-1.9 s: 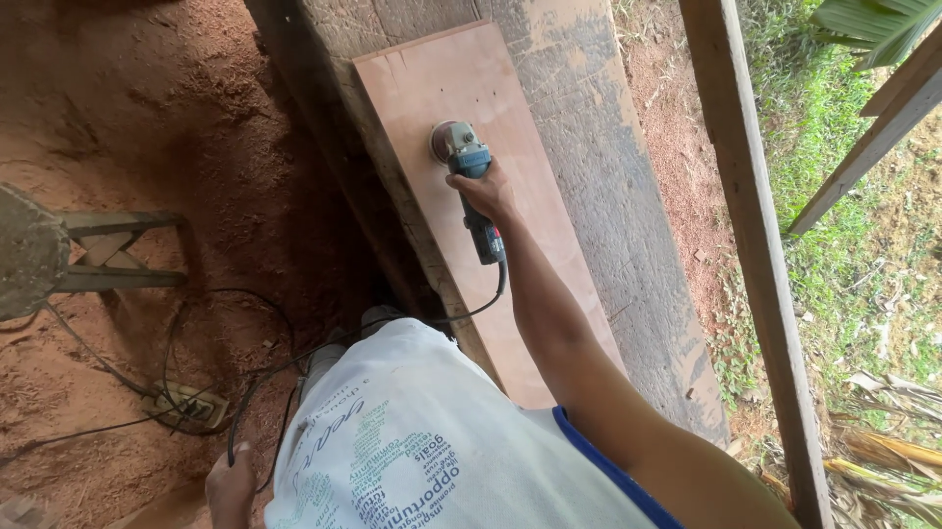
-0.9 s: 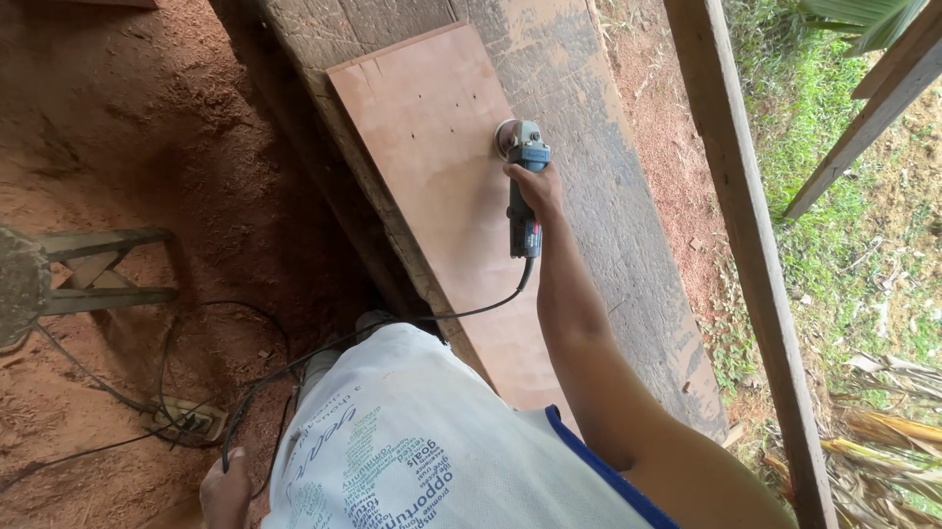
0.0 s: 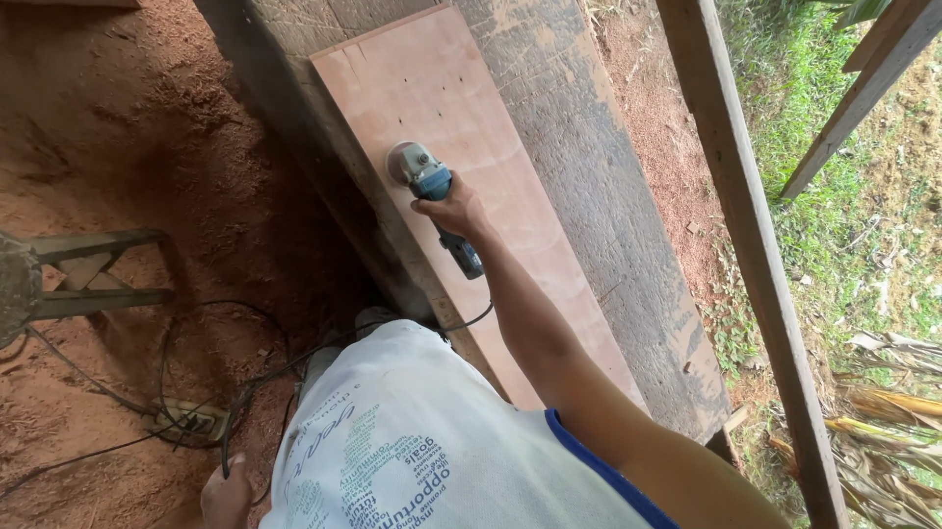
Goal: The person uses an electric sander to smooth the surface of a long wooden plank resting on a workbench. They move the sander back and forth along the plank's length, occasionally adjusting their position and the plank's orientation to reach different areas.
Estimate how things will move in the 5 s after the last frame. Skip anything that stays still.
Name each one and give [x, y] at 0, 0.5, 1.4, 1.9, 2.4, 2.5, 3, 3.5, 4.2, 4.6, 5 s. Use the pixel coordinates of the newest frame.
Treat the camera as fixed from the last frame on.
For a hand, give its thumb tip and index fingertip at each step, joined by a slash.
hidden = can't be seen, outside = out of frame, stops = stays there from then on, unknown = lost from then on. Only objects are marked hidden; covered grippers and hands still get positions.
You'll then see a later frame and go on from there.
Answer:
blue electric sander: [433, 185] [521, 161] [513, 194] [422, 207] [503, 183] [517, 184] [433, 188] [398, 195] [454, 159] [396, 174] [368, 162]
black power cord: [453, 328] [461, 316] [458, 338] [448, 342] [452, 330] [454, 332] [439, 345] [435, 341] [419, 323] [413, 330] [401, 322]
left hand: [238, 457]/[235, 464] [238, 451]/[234, 458] [221, 453]/[219, 461] [232, 460]/[228, 468] [228, 461]/[227, 469] [227, 459]/[225, 465] [209, 449]/[203, 458] [194, 438]/[190, 445] [192, 450]/[191, 457] [186, 444]/[188, 445] [186, 454]/[186, 459]
right hand: [417, 205]/[441, 177] [499, 170]/[515, 165] [491, 200]/[508, 190] [408, 225]/[431, 197] [479, 192]/[492, 186] [492, 190]/[502, 188] [415, 206]/[438, 189] [379, 215]/[405, 189] [430, 168]/[444, 159] [376, 194]/[396, 179] [349, 182]/[374, 161]

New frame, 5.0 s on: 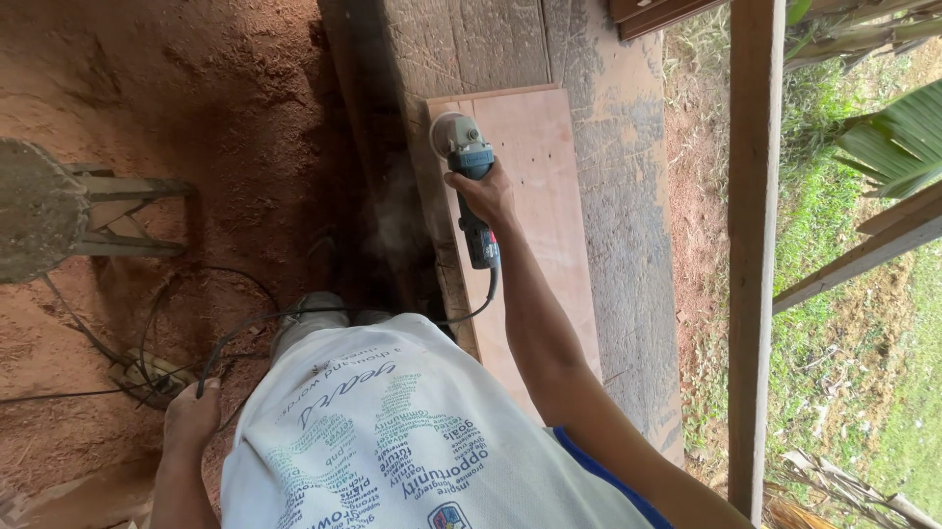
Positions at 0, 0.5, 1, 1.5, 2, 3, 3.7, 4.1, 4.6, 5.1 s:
blue electric sander: [471, 165] [498, 155] [522, 168] [498, 173] [561, 163] [608, 216] [486, 171] [533, 158] [618, 153] [641, 311]
black power cord: [449, 320] [451, 307] [463, 311] [466, 313] [483, 314] [497, 324] [380, 274] [465, 293] [494, 282] [526, 357]
left hand: [214, 379]/[209, 384] [216, 384]/[211, 388] [225, 367]/[220, 371] [238, 355]/[232, 360] [240, 357]/[236, 366] [248, 315]/[242, 327] [233, 303]/[227, 308] [229, 307]/[218, 321] [238, 273]/[228, 283] [328, 216]/[315, 229]
right hand: [450, 179]/[474, 165] [473, 162]/[494, 156] [500, 176]/[514, 169] [477, 183]/[504, 166] [540, 169]/[560, 161] [590, 211]/[600, 213] [471, 185]/[498, 164] [511, 163]/[537, 155] [599, 154]/[616, 156] [633, 304]/[624, 307]

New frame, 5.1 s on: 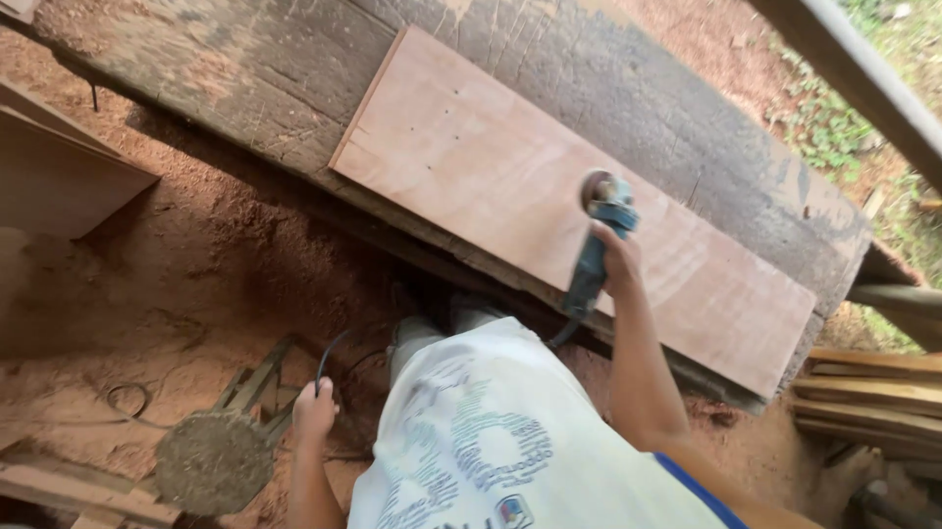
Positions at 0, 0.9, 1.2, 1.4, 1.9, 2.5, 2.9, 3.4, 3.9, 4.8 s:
blue electric sander: [612, 219] [685, 352] [687, 366] [688, 360] [705, 366] [645, 342] [592, 314] [532, 277] [463, 248] [603, 316]
long reddish wooden plank: [567, 216] [545, 201] [513, 193] stops
black power cord: [553, 342] [601, 423] [621, 446] [608, 427] [595, 408] [574, 408] [555, 391] [534, 381] [553, 393] [586, 413]
left hand: [327, 377]/[332, 389] [405, 121]/[341, 87] [397, 145]/[352, 145] [390, 158]/[354, 167] [359, 326]/[325, 304] [374, 309]/[352, 291] [340, 311]/[317, 297] [315, 324]/[292, 313] [308, 315]/[286, 304] [375, 313]/[352, 299]
right hand: [598, 222]/[597, 226] [665, 350]/[666, 348] [666, 365]/[677, 363] [669, 356]/[684, 356] [692, 359]/[697, 362] [630, 342]/[648, 339] [577, 315]/[605, 306] [514, 283]/[547, 266] [448, 263]/[481, 236] [588, 321]/[614, 308]

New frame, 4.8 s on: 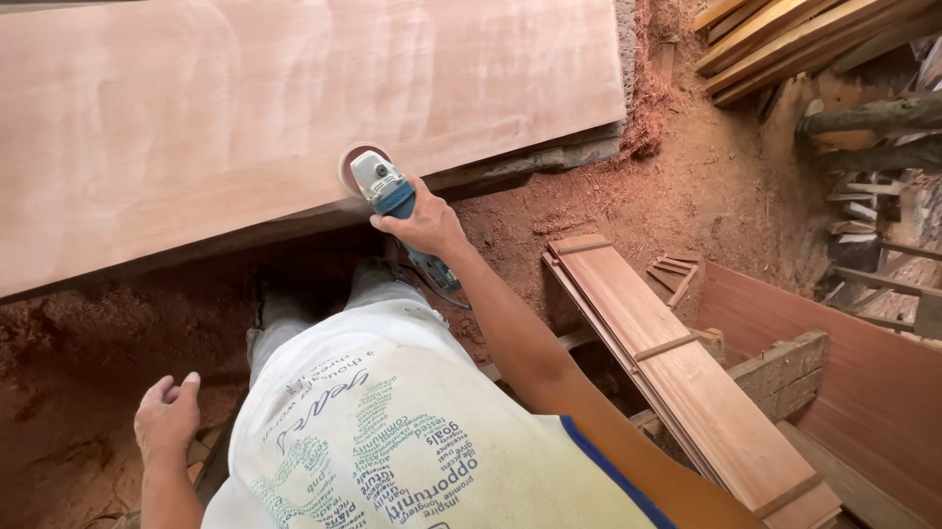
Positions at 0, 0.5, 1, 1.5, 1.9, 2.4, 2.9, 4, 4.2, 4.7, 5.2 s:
blue electric sander: [393, 198] [475, 180] [550, 158] [605, 151] [653, 145] [607, 132] [558, 145] [329, 183] [388, 160] [505, 142] [596, 123]
black power cord: [449, 301] [484, 289] [507, 265] [523, 253] [525, 237] [528, 241] [517, 251] [468, 278] [458, 284] [498, 263] [553, 236]
left hand: [194, 376]/[166, 378] [226, 360]/[196, 362] [251, 333]/[218, 334] [255, 328]/[222, 331] [249, 301]/[203, 297] [255, 248]/[180, 213] [261, 248]/[185, 213] [266, 243]/[214, 206] [268, 245]/[218, 207] [267, 232]/[201, 203] [381, 188]/[305, 166]
right hand: [375, 222]/[404, 175] [459, 199]/[484, 166] [534, 166]/[548, 156] [589, 154]/[599, 151] [635, 142]/[634, 149] [593, 134]/[601, 133] [542, 154]/[554, 143] [318, 212]/[341, 159] [368, 189]/[396, 146] [486, 155]/[499, 140] [581, 132]/[588, 124]

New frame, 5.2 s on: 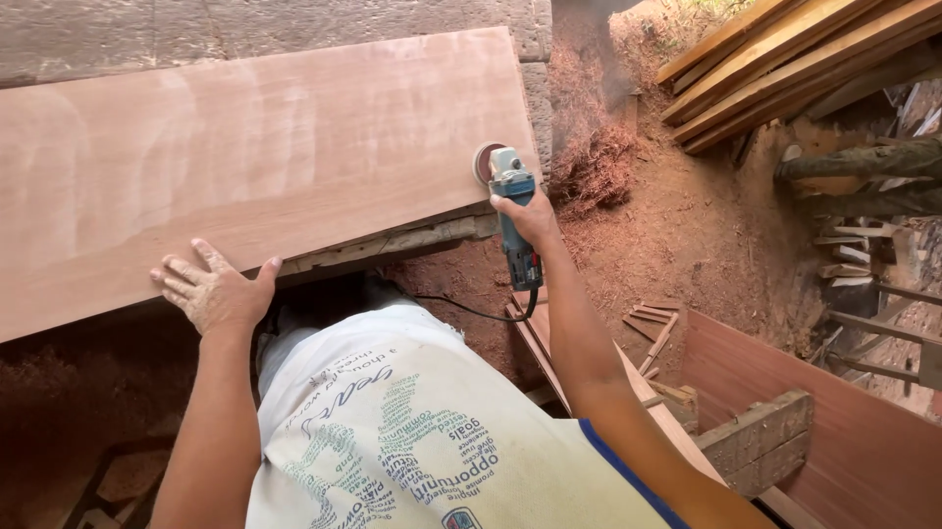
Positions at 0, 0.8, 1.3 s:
blue electric sander: [512, 191] [543, 167] [511, 170]
black power cord: [468, 309] [482, 288] [468, 291]
right hand: [494, 202]/[507, 190] [526, 174]/[539, 168] [491, 179]/[510, 167]

